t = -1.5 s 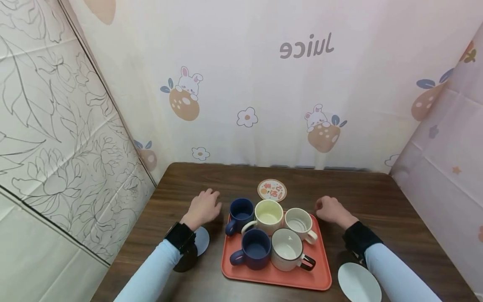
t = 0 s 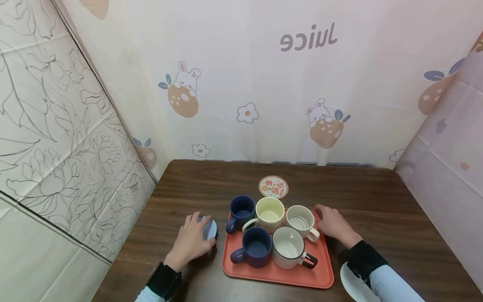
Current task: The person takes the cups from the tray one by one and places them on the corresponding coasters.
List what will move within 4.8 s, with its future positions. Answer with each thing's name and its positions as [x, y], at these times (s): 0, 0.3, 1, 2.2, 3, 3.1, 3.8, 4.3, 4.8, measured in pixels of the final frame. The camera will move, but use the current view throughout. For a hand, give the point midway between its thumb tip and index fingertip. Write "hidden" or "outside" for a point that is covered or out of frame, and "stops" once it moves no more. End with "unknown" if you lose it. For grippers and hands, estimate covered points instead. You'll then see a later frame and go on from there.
light blue round coaster: [206, 230] [209, 221] [208, 226] [205, 233] [209, 225] [209, 225] [213, 214] [214, 212] [217, 208]
left hand: [220, 229] [224, 220] [224, 226] [210, 239] [215, 235] [215, 236] [218, 226] [218, 221] [222, 215]

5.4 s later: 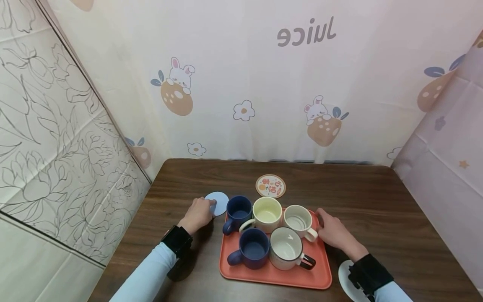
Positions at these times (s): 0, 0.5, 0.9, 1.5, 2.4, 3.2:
light blue round coaster: [217, 203] [220, 198] [226, 194] [232, 188] [236, 185] [236, 185]
left hand: [222, 211] [226, 205] [230, 200] [237, 195] [241, 191] [241, 190]

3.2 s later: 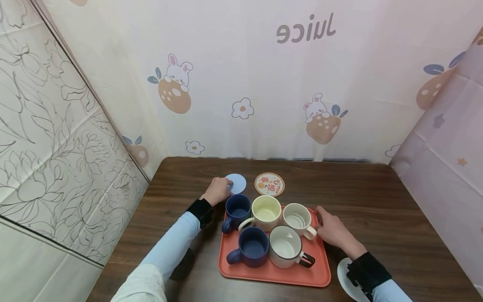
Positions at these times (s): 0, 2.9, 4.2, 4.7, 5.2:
left hand: [240, 189] [255, 184] [239, 192] [239, 191] [230, 206]
right hand: [323, 224] [297, 195] [320, 219] stops

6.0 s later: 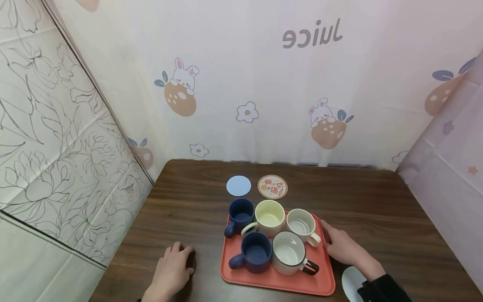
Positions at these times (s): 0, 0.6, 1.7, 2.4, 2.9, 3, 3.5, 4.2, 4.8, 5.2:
dark brown engraved coaster: [183, 263] [184, 261] [195, 251] [197, 245] [198, 242] [198, 242] [201, 239] [202, 232] [204, 222] [206, 216]
left hand: [201, 263] [202, 271] [204, 264] [206, 265] [206, 266] [206, 267] [204, 265] [207, 255] [208, 242] [209, 235]

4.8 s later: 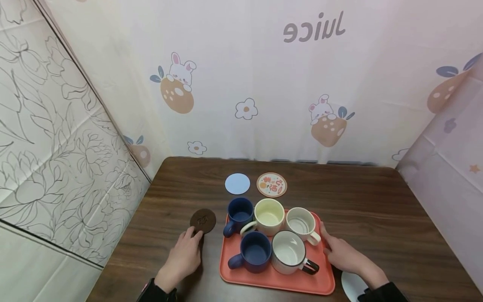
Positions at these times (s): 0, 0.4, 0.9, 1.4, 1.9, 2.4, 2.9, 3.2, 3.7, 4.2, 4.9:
dark brown engraved coaster: [202, 221] [204, 215] [205, 206] [206, 193] [206, 188] [207, 185] stops
left hand: [207, 241] [208, 235] [209, 223] [211, 210] [212, 205] [213, 202] [214, 202] [214, 202] [214, 203] [225, 239] [230, 253]
right hand: [329, 239] [328, 238] [328, 237] [329, 238] [330, 238] [329, 239] [329, 239] [329, 239] [329, 238] [339, 239] [368, 286]

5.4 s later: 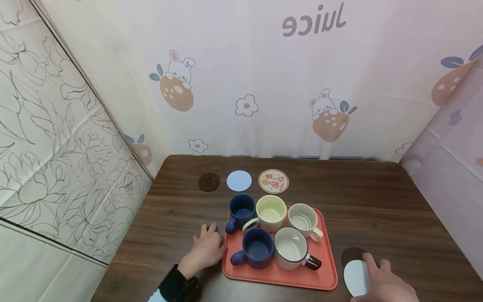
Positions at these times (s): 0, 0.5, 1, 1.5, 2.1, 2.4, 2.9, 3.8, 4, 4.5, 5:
white round coaster: [363, 279] [359, 257] [356, 237] [351, 226] [345, 220] [345, 220] [343, 217] [340, 215] [339, 213] [336, 208] [329, 202]

